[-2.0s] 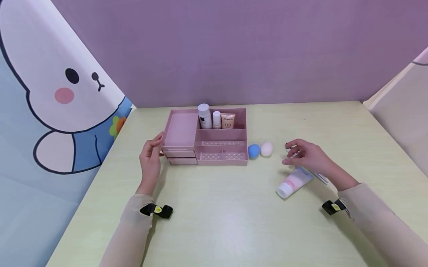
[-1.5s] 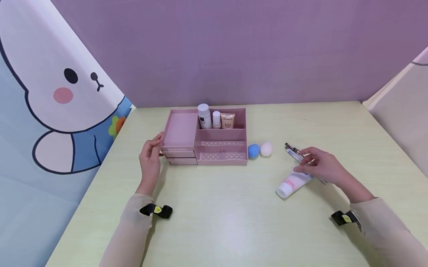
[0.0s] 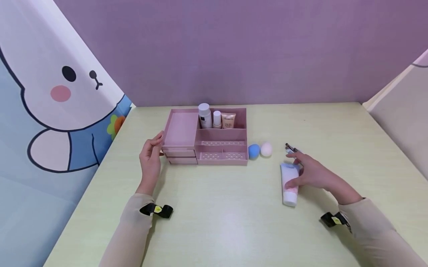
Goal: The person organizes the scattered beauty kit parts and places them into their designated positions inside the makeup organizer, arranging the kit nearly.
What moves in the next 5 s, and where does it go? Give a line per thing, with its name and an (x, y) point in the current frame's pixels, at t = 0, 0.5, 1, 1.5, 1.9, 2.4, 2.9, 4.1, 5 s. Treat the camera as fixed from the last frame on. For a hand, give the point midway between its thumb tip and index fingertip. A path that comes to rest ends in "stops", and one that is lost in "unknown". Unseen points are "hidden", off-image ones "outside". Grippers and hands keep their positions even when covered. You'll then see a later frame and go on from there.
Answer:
blue, white and pink tube: (290, 183) (285, 181) (286, 182) (285, 179) (282, 174) (276, 165) (270, 154) (254, 126) (247, 115)
right hand: (285, 171) (282, 166) (281, 170) (280, 166) (278, 162) (274, 155) (270, 142) (257, 117) (251, 107)

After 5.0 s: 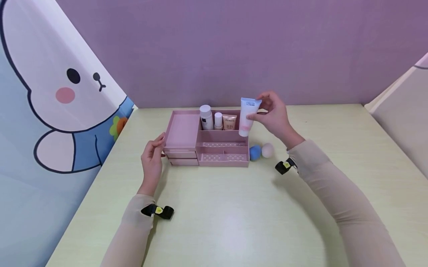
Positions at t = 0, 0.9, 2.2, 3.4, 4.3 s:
blue, white and pink tube: (247, 116) (244, 112) (241, 118) (240, 122) (241, 123)
right hand: (252, 109) (247, 105) (244, 112) (243, 118) (254, 117)

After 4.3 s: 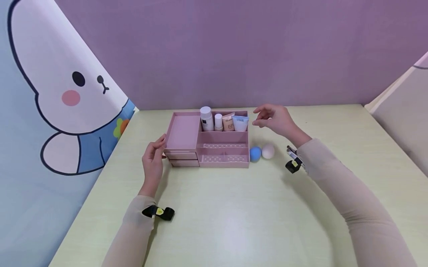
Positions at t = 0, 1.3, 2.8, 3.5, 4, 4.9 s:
blue makeup sponge: (255, 154) (255, 154) (256, 158) (258, 159) (262, 154) (238, 147)
right hand: (253, 118) (258, 147) (255, 158) (259, 160) (264, 154) (240, 148)

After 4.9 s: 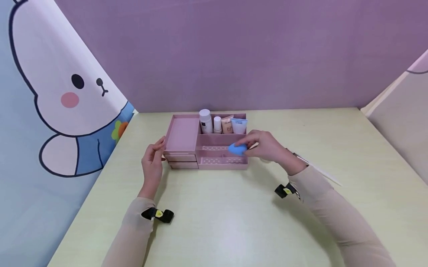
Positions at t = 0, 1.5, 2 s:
blue makeup sponge: (237, 149) (211, 159) (211, 158)
right hand: (239, 150) (210, 160) (214, 156)

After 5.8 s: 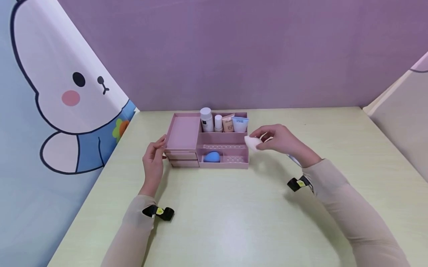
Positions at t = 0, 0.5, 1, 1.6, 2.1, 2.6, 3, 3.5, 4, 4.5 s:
pale pink makeup sponge: (253, 143) (242, 147) (236, 152) (233, 156) stops
right hand: (253, 143) (242, 146) (235, 152) (232, 156) (234, 156) (233, 154) (246, 145) (270, 141) (291, 145) (303, 154)

